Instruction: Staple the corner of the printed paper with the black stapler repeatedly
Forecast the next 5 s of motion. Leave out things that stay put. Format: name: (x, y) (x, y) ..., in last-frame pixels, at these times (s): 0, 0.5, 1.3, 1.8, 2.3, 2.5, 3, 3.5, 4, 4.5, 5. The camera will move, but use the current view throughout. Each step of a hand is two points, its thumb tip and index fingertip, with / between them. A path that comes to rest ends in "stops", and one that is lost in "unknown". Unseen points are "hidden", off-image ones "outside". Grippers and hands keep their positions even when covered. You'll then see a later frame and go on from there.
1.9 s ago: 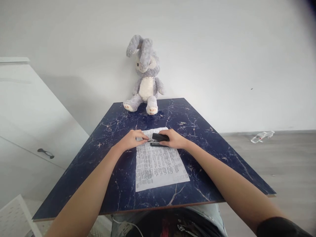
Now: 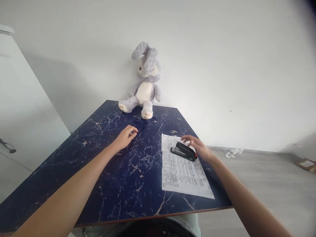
black stapler with orange button: (185, 151) (158, 149) (153, 151) (154, 150) (155, 150) (154, 150) (152, 144) (148, 139) (156, 140) (156, 145) (156, 145)
printed paper: (183, 167) (154, 164) (150, 168) stops
left hand: (136, 133)/(137, 133) (119, 120)/(122, 123) (122, 126)/(125, 129) (138, 136)/(142, 138) (132, 124)/(141, 132) (131, 124)/(140, 131) (130, 123)/(140, 126) (138, 127)/(144, 131) (137, 132)/(135, 128) (149, 135)/(145, 131) (137, 129)/(138, 127)
right hand: (187, 140)/(181, 139) (148, 135)/(148, 128) (141, 139)/(142, 129) (156, 131)/(151, 138) (164, 152)/(155, 145) (164, 152)/(156, 145) (156, 148)/(146, 141) (154, 142)/(144, 137) (158, 144)/(155, 140) (154, 141)/(153, 133) (164, 132)/(162, 131)

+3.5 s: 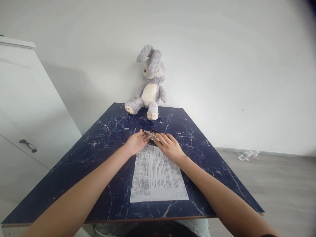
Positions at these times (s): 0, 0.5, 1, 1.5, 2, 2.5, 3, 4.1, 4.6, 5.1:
black stapler with orange button: (155, 140) (162, 141) (162, 146) (162, 146) (162, 146) (160, 144) stops
small strip of staples: (126, 128) (126, 128) (126, 128) (126, 128) hidden hidden hidden (144, 140) stops
left hand: (144, 128)/(150, 132) (143, 134)/(141, 130) (155, 137)/(151, 132) (143, 131)/(144, 128) (128, 133)/(131, 134) (132, 128)/(133, 129) (143, 129)/(142, 130) (151, 144)/(151, 138) stops
right hand: (160, 143)/(150, 139) (164, 145)/(162, 141) (160, 142)/(159, 134) (170, 133)/(168, 133) (179, 131)/(181, 127) (157, 148)/(155, 138) stops

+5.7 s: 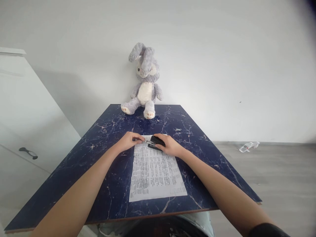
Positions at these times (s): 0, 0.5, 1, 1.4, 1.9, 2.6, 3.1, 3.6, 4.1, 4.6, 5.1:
black stapler with orange button: (157, 142) (157, 145) (158, 150) (182, 148) (174, 149) (144, 150) (158, 150) (179, 132) (179, 142) (179, 144) (176, 145)
printed paper: (156, 169) (156, 169) (160, 171) (184, 167) (175, 169) (140, 170) (155, 170) (155, 165) (156, 164) (155, 166) (156, 168)
small strip of staples: (137, 139) (144, 141) hidden hidden hidden (126, 129) stops
left hand: (143, 142)/(145, 141) (150, 146)/(154, 140) (145, 138)/(146, 133) (143, 137)/(145, 136) (127, 124)/(131, 127) (114, 122)/(117, 123) (146, 141)/(147, 138) (146, 139)/(147, 138) (146, 137)/(146, 136) (146, 137)/(147, 137) (148, 137)/(149, 138)
right hand: (156, 145)/(153, 137) (156, 149)/(150, 140) (160, 154)/(160, 151) (182, 154)/(181, 151) (161, 136)/(159, 129) (139, 136)/(137, 128) (151, 133)/(148, 135) (175, 132)/(177, 131) (176, 148)/(174, 145) (173, 145)/(174, 145) (166, 134)/(172, 142)

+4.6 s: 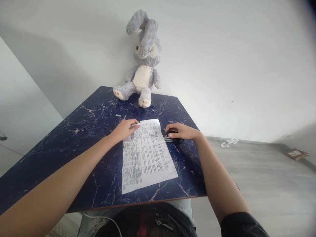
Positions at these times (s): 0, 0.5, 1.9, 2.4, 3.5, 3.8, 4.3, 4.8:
black stapler with orange button: (172, 135) (169, 136) hidden (179, 134) (159, 128) (140, 134) (144, 140) (142, 136)
printed paper: (146, 155) (147, 158) (148, 160) (149, 160) (147, 163) stops
left hand: (139, 126)/(140, 126) (141, 126)/(142, 127) (142, 126)/(143, 128) (142, 127)/(143, 129) (134, 120)/(136, 122) (121, 115)/(125, 118) (114, 118)/(119, 115) (117, 119)/(122, 116)
right hand: (167, 136)/(168, 136) (161, 124)/(166, 133) (155, 125)/(154, 120) (150, 132)/(151, 123) (155, 130)/(159, 132) (141, 138)/(142, 136) (143, 128)/(141, 131) (143, 140)/(140, 132)

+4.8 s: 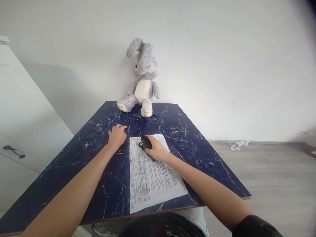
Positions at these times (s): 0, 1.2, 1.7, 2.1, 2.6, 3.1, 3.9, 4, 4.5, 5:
black stapler with orange button: (147, 145) (147, 145) (147, 145) (147, 146) (147, 146) (147, 146) (147, 146) (149, 147) (149, 149) (183, 145)
printed paper: (154, 172) (154, 172) (154, 172) (154, 172) (154, 172) (154, 172) (154, 172) (154, 172) (153, 172) (188, 165)
right hand: (147, 149)/(144, 142) (147, 150)/(145, 143) (147, 149)/(145, 142) (147, 149)/(145, 143) (147, 149)/(145, 143) (147, 149)/(146, 143) (145, 148)/(145, 143) (149, 138)/(146, 140) (131, 133)/(127, 129) (169, 129)/(164, 126)

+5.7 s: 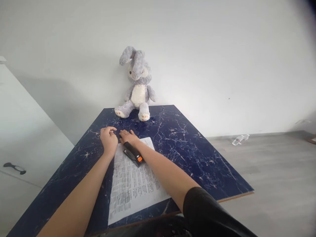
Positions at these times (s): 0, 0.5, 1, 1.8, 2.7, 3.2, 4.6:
black stapler with orange button: (133, 154) (146, 153) (146, 152) (146, 154) (153, 145) (154, 151) (146, 149)
printed paper: (136, 179) (150, 175) (152, 176) (155, 174) stops
left hand: (111, 134)/(117, 131) (118, 134)/(123, 132) (131, 141)/(139, 140) (130, 131)/(133, 133) (123, 128)/(125, 128) (147, 144)/(147, 141) (117, 137)/(117, 134)
right hand: (120, 139)/(119, 135) (133, 138)/(131, 132) (150, 159)/(149, 154) (151, 160)/(141, 154) (155, 150)/(155, 149) (152, 145)/(149, 146) (145, 155)/(144, 144)

